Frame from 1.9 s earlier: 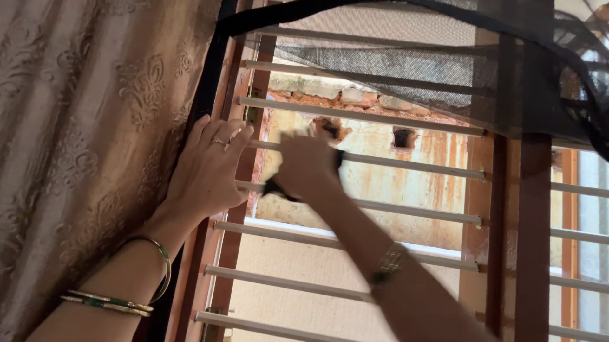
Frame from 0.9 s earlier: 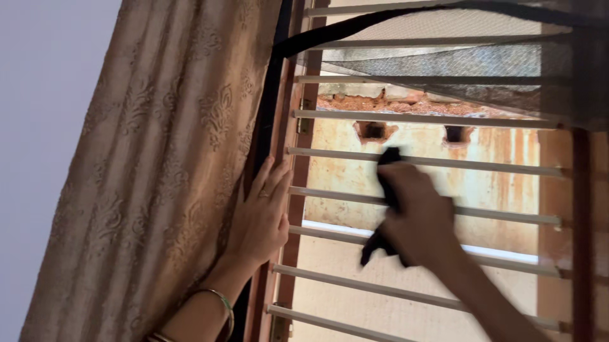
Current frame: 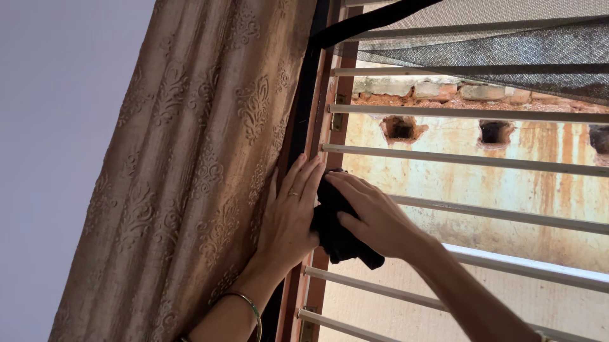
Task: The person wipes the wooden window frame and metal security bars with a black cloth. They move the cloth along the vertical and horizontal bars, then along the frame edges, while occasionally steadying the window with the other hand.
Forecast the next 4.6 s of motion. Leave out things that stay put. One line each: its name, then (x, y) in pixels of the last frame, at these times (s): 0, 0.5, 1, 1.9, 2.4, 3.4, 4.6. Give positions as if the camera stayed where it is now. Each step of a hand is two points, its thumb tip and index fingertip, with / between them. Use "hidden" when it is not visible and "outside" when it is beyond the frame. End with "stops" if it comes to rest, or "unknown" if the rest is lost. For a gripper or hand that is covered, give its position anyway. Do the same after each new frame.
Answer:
black cloth: (341, 226) (336, 228) (561, 264) (573, 282) (573, 232) (369, 251) (508, 301)
left hand: (330, 214)/(319, 162) (326, 212)/(323, 166) (315, 210)/(330, 179) (320, 219)/(326, 181) (325, 247)/(321, 202) (314, 253)/(317, 198) (328, 244)/(344, 220)
right hand: (337, 218)/(326, 173) (327, 195)/(332, 175) (570, 235)/(572, 229) (565, 262)/(557, 239) (544, 257)/(547, 215) (330, 247)/(342, 224) (447, 269)/(451, 250)

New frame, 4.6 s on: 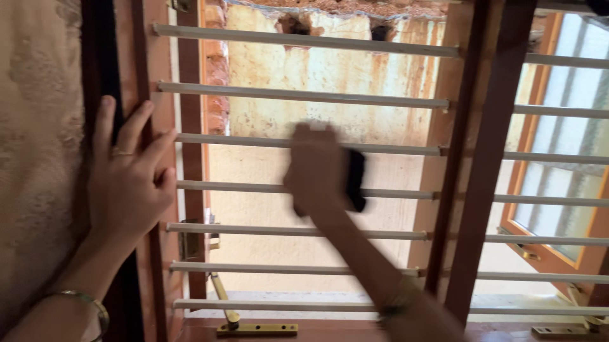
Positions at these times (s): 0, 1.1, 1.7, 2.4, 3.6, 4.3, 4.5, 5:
black cloth: (344, 181) (353, 214) (203, 222) (200, 222) (397, 228) (251, 219) (225, 239) (202, 247)
left hand: (160, 165)/(172, 133) (181, 198)/(178, 173) (188, 197)/(169, 147) (169, 194)/(163, 146) (177, 198)/(179, 174) (161, 181)/(170, 173) stops
right hand: (299, 165)/(302, 146) (345, 222)/(335, 184) (185, 198)/(190, 176) (178, 200)/(187, 170) (364, 212)/(373, 200) (234, 221)/(221, 192) (200, 236)/(193, 198) (170, 230)/(194, 224)

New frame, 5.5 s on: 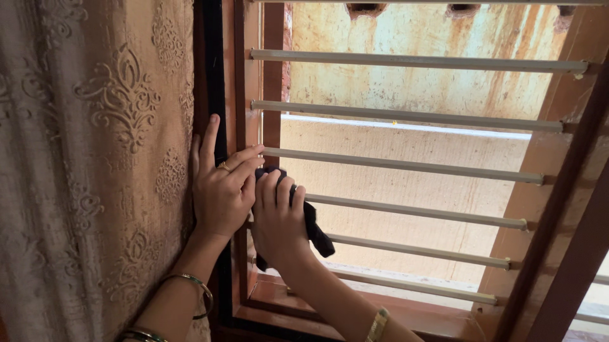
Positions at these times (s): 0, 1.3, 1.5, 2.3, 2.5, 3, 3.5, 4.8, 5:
black cloth: (303, 219) (498, 261) (503, 259) (387, 232) (295, 233) (271, 254) (311, 264) (300, 251) (325, 259)
left hand: (253, 163)/(260, 162) (261, 201)/(260, 187) (266, 206)/(262, 183) (252, 215)/(260, 177) (250, 217)/(257, 176) (245, 218)/(251, 173) (248, 210)/(256, 176) (241, 209)/(250, 178) (236, 212)/(246, 178)
right hand: (260, 213)/(271, 177) (443, 232)/(464, 214) (433, 239)/(470, 236) (370, 269)/(373, 229) (276, 266)/(276, 221) (253, 226)/(254, 219) (300, 235)/(301, 226) (262, 245)/(258, 215) (297, 260)/(282, 216)

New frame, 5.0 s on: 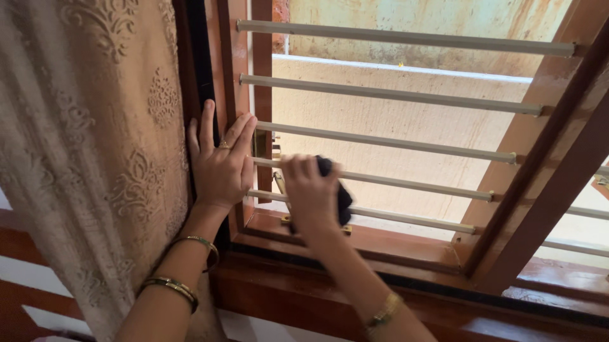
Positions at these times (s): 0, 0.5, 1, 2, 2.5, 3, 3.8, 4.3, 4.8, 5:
black cloth: (329, 198) (284, 207) (267, 219) (428, 253) (374, 248) (423, 267) (300, 240) (370, 264) (410, 278) (411, 262)
left hand: (242, 151)/(252, 117) (242, 149)/(250, 113) (240, 150)/(247, 113) (247, 148)/(255, 117) (253, 143)/(260, 121) (251, 148)/(259, 118) (240, 147)/(249, 115) (268, 198)/(275, 180) (319, 208)/(301, 202) (320, 210)/(302, 202)
right hand: (303, 199)/(288, 157) (261, 222)/(255, 187) (240, 203)/(252, 199) (422, 231)/(435, 212) (358, 228)/(359, 214) (423, 284)/(412, 250) (260, 242)/(260, 210) (357, 261)/(337, 236) (380, 266)/(386, 245) (360, 244)/(366, 228)

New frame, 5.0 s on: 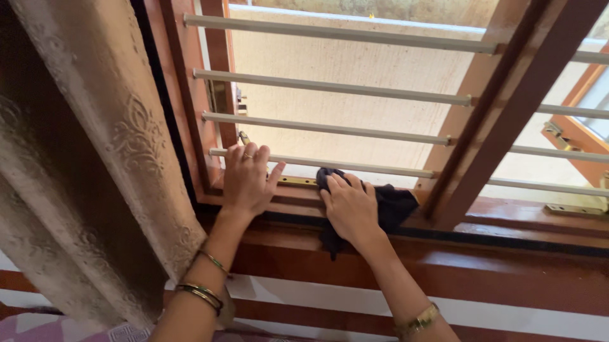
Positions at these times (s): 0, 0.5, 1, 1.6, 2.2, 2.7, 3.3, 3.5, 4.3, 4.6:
black cloth: (369, 205) (405, 224) (311, 226) (335, 238) (410, 258) (444, 314) outside outside outside outside
left hand: (284, 163)/(266, 158) (290, 166)/(272, 163) (207, 168)/(222, 153) (196, 173)/(221, 149) (361, 164)/(373, 126) (379, 172)/(386, 136) (384, 168)/(393, 123) (389, 157)/(393, 110) outside outside
right hand: (323, 193)/(329, 178) (404, 224)/(408, 205) (298, 219)/(276, 194) (338, 221)/(315, 196) (417, 235)/(408, 209) (462, 295)/(441, 250) outside/(564, 194) outside outside outside

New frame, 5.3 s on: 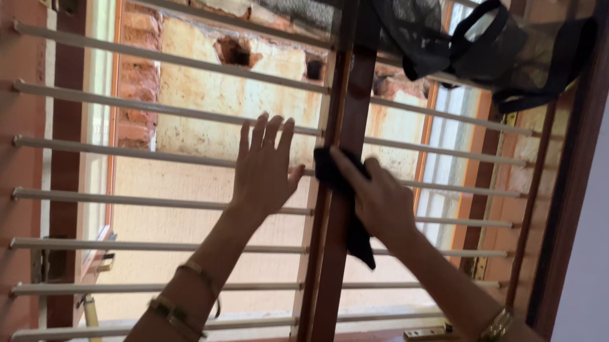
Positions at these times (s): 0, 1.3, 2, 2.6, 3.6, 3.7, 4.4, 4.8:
black cloth: (344, 195) (343, 257) outside (480, 272) (411, 208) (413, 206) (425, 168) (369, 112)
left hand: (302, 166)/(288, 119) (295, 260)/(287, 232) (301, 282)/(295, 228) (316, 225)/(305, 186) (387, 169)/(358, 175) (388, 161)/(358, 161) (387, 179)/(357, 143) (354, 121)/(356, 105)
right hand: (361, 182)/(337, 151) (361, 252)/(345, 225) outside/(385, 329) (488, 249)/(488, 227) (411, 201)/(417, 201) (412, 200)/(420, 199) (428, 143)/(418, 108) (369, 71)/(369, 53)

